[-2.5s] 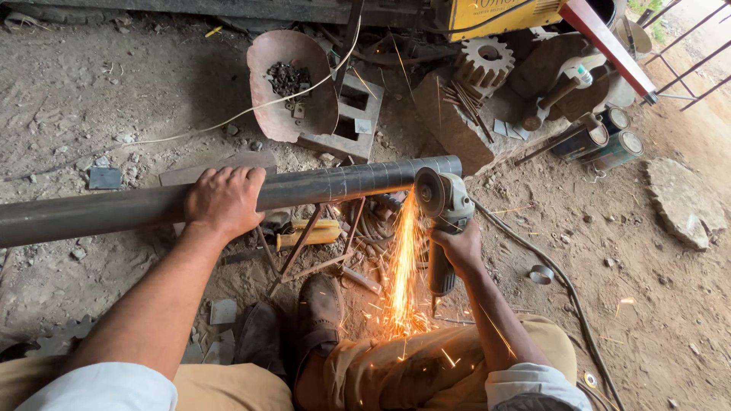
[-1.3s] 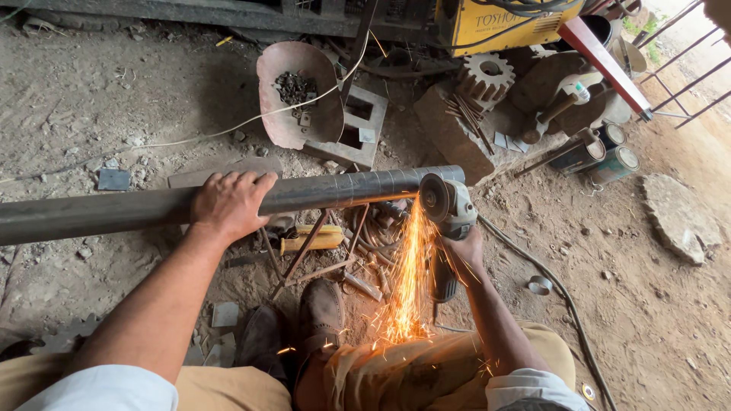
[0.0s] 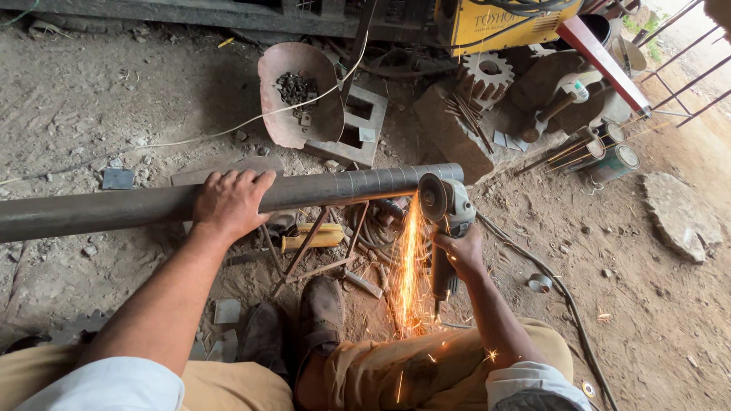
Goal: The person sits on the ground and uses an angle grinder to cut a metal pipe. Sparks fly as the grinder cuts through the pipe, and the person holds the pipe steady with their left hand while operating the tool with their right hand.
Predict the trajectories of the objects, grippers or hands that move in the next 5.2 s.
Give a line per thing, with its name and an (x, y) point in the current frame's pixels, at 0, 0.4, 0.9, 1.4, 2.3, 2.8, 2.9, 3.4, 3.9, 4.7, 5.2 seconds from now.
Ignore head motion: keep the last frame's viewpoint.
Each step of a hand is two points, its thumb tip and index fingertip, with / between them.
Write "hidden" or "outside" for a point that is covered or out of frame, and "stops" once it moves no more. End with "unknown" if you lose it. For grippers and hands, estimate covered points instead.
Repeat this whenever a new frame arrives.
left hand: (275, 220)/(270, 171) (267, 216)/(270, 169) (273, 224)/(266, 177) (282, 221)/(265, 170) (275, 220)/(265, 172) (277, 218)/(267, 169) (278, 223)/(266, 171) (276, 219)/(265, 171) (272, 218)/(267, 171) (268, 216)/(263, 172) (259, 214)/(263, 171)

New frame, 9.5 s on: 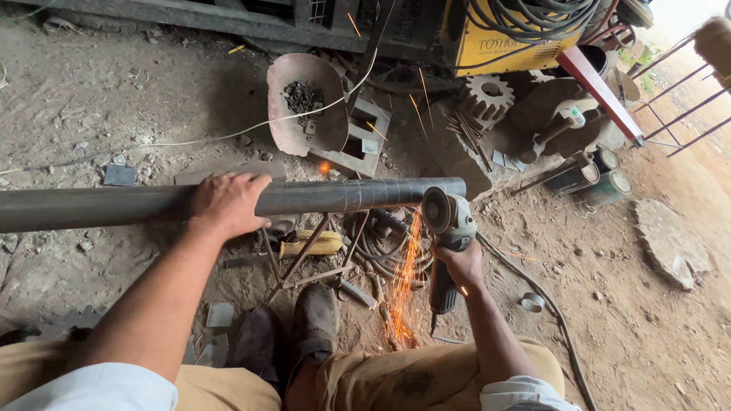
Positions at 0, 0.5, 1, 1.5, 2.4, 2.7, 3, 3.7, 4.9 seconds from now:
angle grinder: (451, 232) (452, 232) (450, 233) (451, 231) (450, 229) (453, 229) (454, 228) (479, 225) (424, 227)
long dark metal pipe: (276, 198) (275, 197) (275, 198) (275, 196) (274, 197) (275, 197) (275, 197) (294, 168) (244, 197)
left hand: (263, 226)/(262, 183) (259, 222)/(265, 176) (259, 223)/(263, 178) (261, 223)/(259, 181) (262, 223)/(263, 174) (265, 225)/(266, 174) (272, 221)/(269, 173) (288, 193)/(297, 143) (228, 219)/(230, 180)
right hand: (436, 251)/(444, 243) (436, 251)/(445, 243) (434, 252)/(446, 242) (435, 251)/(444, 244) (434, 249)/(442, 243) (436, 250)/(444, 243) (438, 247)/(447, 238) (467, 250)/(461, 219) (412, 243)/(417, 236)

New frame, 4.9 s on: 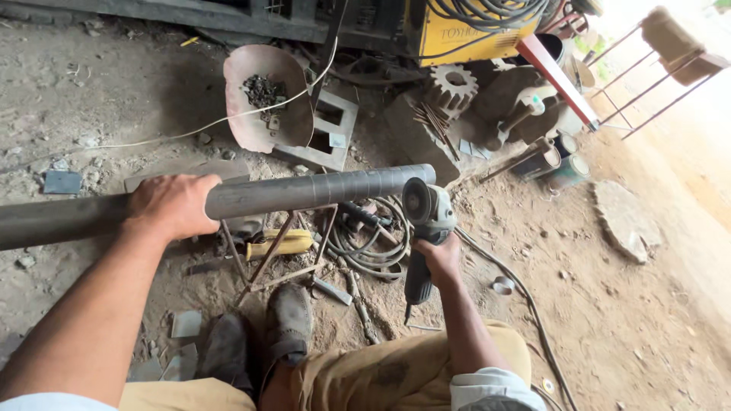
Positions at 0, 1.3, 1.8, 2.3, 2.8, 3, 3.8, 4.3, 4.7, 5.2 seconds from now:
angle grinder: (429, 226) (457, 230) (456, 230) (456, 228) (456, 228) (456, 227) (458, 228) (459, 225) stops
long dark metal pipe: (234, 201) (276, 198) stops
left hand: (217, 224)/(219, 184) (264, 222)/(263, 179) (263, 223)/(262, 182) (263, 223)/(262, 180) (264, 224)/(262, 183) (264, 225)/(262, 184) (264, 223)/(262, 190) (266, 224)/(264, 181) stops
right hand: (416, 244)/(422, 235) (439, 248)/(447, 241) (439, 249)/(447, 242) (439, 249)/(449, 240) (440, 248)/(449, 238) (439, 248)/(449, 240) (440, 247)/(447, 238) (440, 244)/(449, 235) stops

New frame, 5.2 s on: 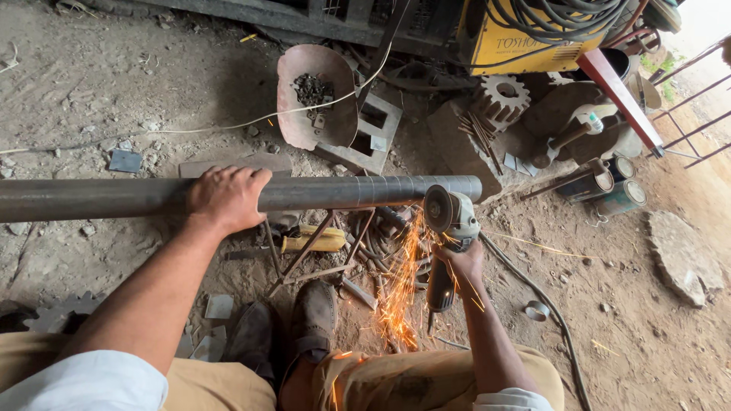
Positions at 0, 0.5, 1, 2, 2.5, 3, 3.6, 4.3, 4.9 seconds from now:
angle grinder: (455, 231) (441, 230) (606, 258) (470, 230) stops
long dark metal pipe: (276, 194) (263, 196) (358, 170) (297, 198) stops
left hand: (263, 218)/(264, 175) (250, 219)/(253, 184) (419, 191)/(434, 163) (282, 219)/(285, 178) (280, 220)/(279, 183) (280, 225)/(279, 188) (280, 229)/(278, 192) (281, 222)/(281, 184) (281, 220)/(285, 173)
right hand: (437, 252)/(445, 244) (427, 250)/(434, 243) (572, 268)/(586, 269) (455, 250)/(463, 240) (450, 252)/(460, 242) (453, 252)/(464, 241) (452, 254)/(462, 242) (453, 249)/(465, 239) (459, 252)/(471, 241)

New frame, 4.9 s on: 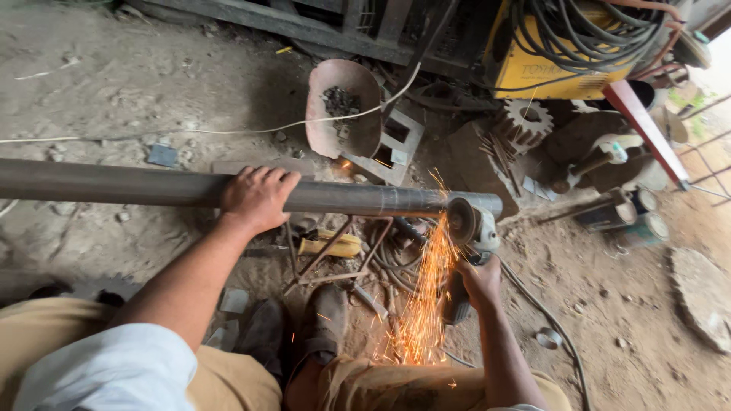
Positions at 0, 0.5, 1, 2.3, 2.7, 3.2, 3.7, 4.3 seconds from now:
angle grinder: (474, 242) (491, 258) (492, 261) (472, 252) stops
long dark metal pipe: (303, 196) (220, 175) (258, 185) (300, 192) stops
right hand: (461, 265)/(474, 256) (473, 266)/(481, 255) (476, 266)/(490, 253) (452, 268)/(460, 260) stops

